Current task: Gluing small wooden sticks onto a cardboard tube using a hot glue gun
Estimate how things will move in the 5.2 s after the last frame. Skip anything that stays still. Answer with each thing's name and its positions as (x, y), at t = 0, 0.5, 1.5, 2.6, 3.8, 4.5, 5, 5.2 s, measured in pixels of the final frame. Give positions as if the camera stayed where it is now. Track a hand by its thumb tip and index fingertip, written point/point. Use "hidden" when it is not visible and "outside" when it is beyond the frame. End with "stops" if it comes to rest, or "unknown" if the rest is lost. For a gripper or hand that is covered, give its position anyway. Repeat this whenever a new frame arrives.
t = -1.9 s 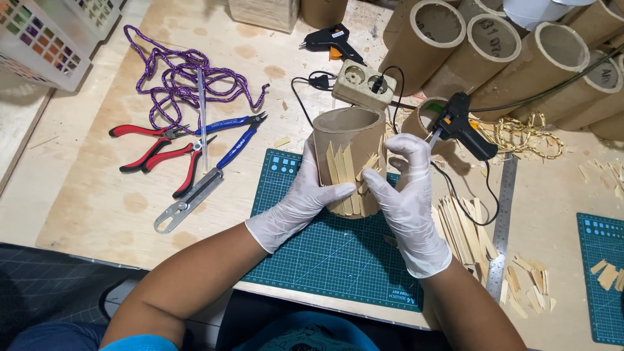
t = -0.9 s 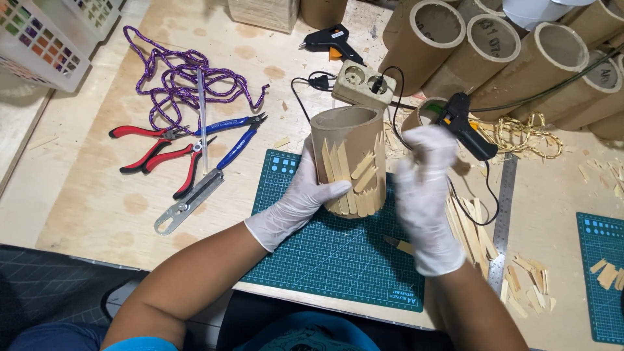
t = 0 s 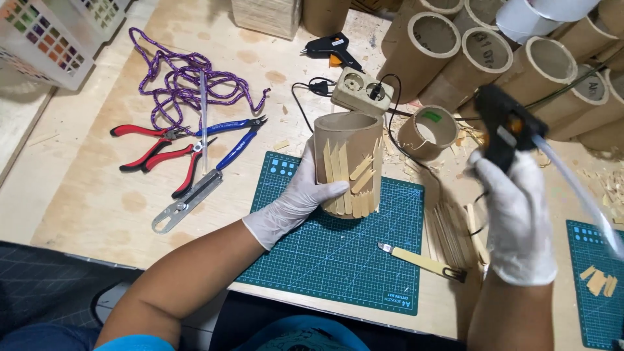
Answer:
large black hot glue gun: (505, 122) (436, 174) (418, 186) (424, 179) (424, 178) (415, 182) (406, 188) (408, 188)
left hand: (346, 184)/(332, 133) (353, 191)/(329, 130) (358, 191)/(331, 126) (358, 188)/(328, 128) (358, 193)/(326, 128) (352, 186)/(326, 124) stops
right hand: (476, 162)/(475, 154) (407, 196)/(409, 175) (383, 196)/(387, 179) (398, 193)/(392, 188) (403, 193)/(398, 183) (391, 197)/(391, 181) (388, 198)/(389, 195) (388, 201)/(386, 198)

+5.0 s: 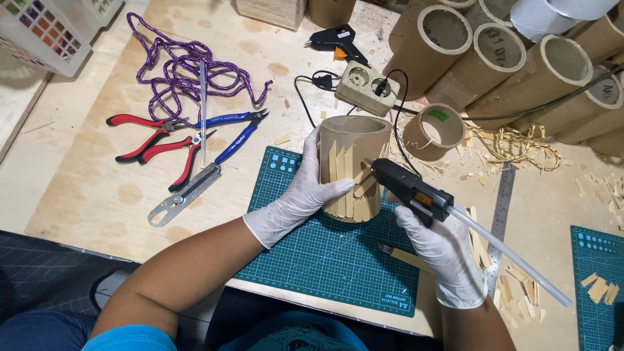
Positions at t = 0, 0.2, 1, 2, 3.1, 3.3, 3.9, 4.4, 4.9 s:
cardboard tube decorated with wooden sticks: (354, 169) (355, 169) (355, 169) (355, 169) (356, 169) (357, 168) (323, 137) (335, 151) (310, 129)
large black hot glue gun: (410, 190) (412, 190) (411, 188) (412, 188) (414, 192) (444, 187) (458, 125) (462, 130) (462, 130)
left hand: (358, 184)/(329, 121) (358, 184)/(329, 121) (359, 186)/(330, 121) (358, 186)/(330, 121) (359, 188)/(329, 122) (358, 195)/(325, 123) (317, 149)/(289, 107) (325, 167)/(308, 114) (300, 148)/(278, 104)
right hand: (391, 199)/(393, 196) (391, 202)/(389, 199) (393, 203)/(391, 194) (397, 201)/(397, 195) (406, 207)/(414, 191) (442, 199)/(446, 175) (457, 146)/(476, 120) (544, 276)/(538, 269) (509, 294)/(511, 281)

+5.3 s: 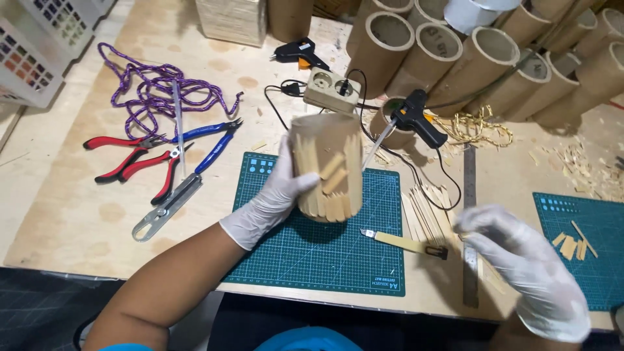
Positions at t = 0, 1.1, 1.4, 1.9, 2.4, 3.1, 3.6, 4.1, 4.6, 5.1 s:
cardboard tube decorated with wooden sticks: (328, 168) (341, 186) (340, 187) (341, 183) (333, 169) stops
short notched wooden stick: (458, 235) (356, 169) (355, 171) (355, 166) (350, 159) (355, 159) stops
left hand: (319, 180)/(305, 126) (337, 192)/(322, 141) (337, 192)/(323, 142) (335, 189)/(318, 138) (341, 187)/(307, 127) stops
right hand: (469, 241)/(463, 235) (365, 166)/(357, 160) (365, 166)/(356, 161) (367, 156)/(360, 136) (349, 163)/(371, 119) (345, 164)/(370, 125) (348, 159)/(367, 120) (346, 161)/(367, 121) stops

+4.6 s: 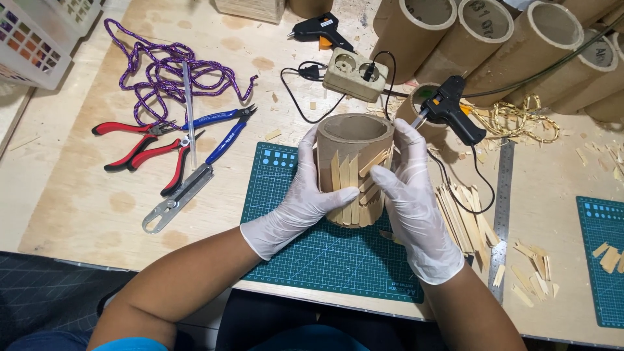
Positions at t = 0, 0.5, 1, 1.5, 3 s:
cardboard tube decorated with wooden sticks: (354, 171) (354, 170) (354, 170) (354, 162) (345, 120)
short notched wooden stick: (374, 163) (376, 161) (376, 161) (362, 164) (355, 150)
left hand: (362, 191)/(324, 121) (362, 192)/(323, 121) (363, 191)/(324, 121) (342, 192)/(327, 108) (361, 185)/(301, 102)
right hand: (366, 165)/(395, 116) (364, 166)/(394, 118) (368, 163)/(394, 117) (401, 162)/(412, 117) (374, 179)/(394, 161)

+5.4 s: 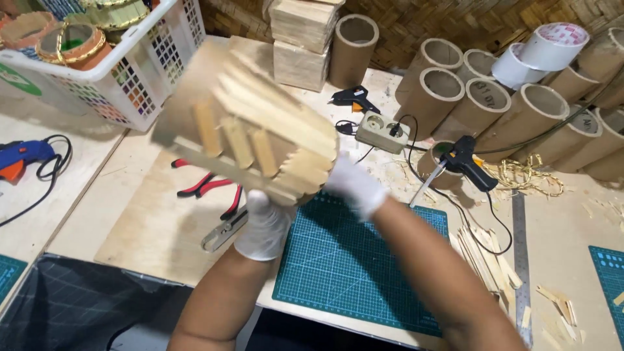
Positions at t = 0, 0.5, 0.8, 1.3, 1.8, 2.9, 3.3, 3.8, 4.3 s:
cardboard tube decorated with wooden sticks: (249, 127) (267, 136) (265, 127) (353, 155) (362, 161) (387, 186) stops
short notched wooden stick: (207, 128) (235, 139) (229, 134) (372, 136) (384, 146) (412, 184) stops
blue-handled flush cutters: hidden hidden (390, 174) (464, 228) (453, 232) (455, 209) (454, 209) (457, 208) (463, 208)
left hand: (249, 194)/(258, 130) (276, 189)/(254, 134) (290, 190)/(277, 134) (363, 187)/(336, 147) (371, 195)/(342, 148) (385, 222)/(367, 167) (386, 222)/(369, 169) (384, 221)/(365, 165) (380, 220)/(367, 172)
right hand: (312, 112)/(277, 117) (308, 159)/(306, 155) (382, 189)/(373, 169) (467, 216)/(417, 210) (455, 262)/(410, 214) (435, 247)/(472, 197) (442, 244)/(472, 200) (448, 239)/(471, 199) (455, 237)/(461, 199)

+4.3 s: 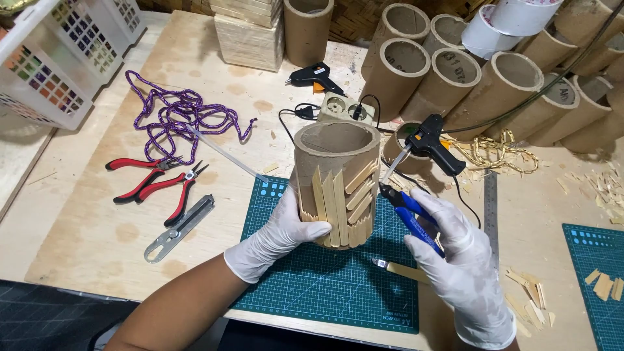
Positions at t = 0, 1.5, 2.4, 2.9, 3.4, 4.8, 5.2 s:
cardboard tube decorated with wooden sticks: (336, 185) (355, 179) (338, 181) (338, 184) (338, 171) (336, 187) (335, 184)
large black hot glue gun: (433, 143) (433, 143) (428, 142) (430, 139) (437, 193) (405, 221) (396, 221)
short notched wooden stick: (361, 177) (358, 154) hidden hidden hidden hidden hidden
blue-handled flush cutters: (409, 213) (324, 259) stops
left hand: (327, 225)/(319, 167) (331, 201)/(328, 152) (335, 217)/(322, 158) (322, 214)/(331, 165) (306, 192)/(337, 167) (316, 204)/(321, 169) (317, 203)/(316, 159)
right hand: (409, 240)/(416, 195) (375, 223)/(382, 167) (430, 173)/(457, 135) (432, 163)/(446, 141) (426, 220)/(407, 185) (399, 245)/(386, 211) (393, 245)/(382, 217)

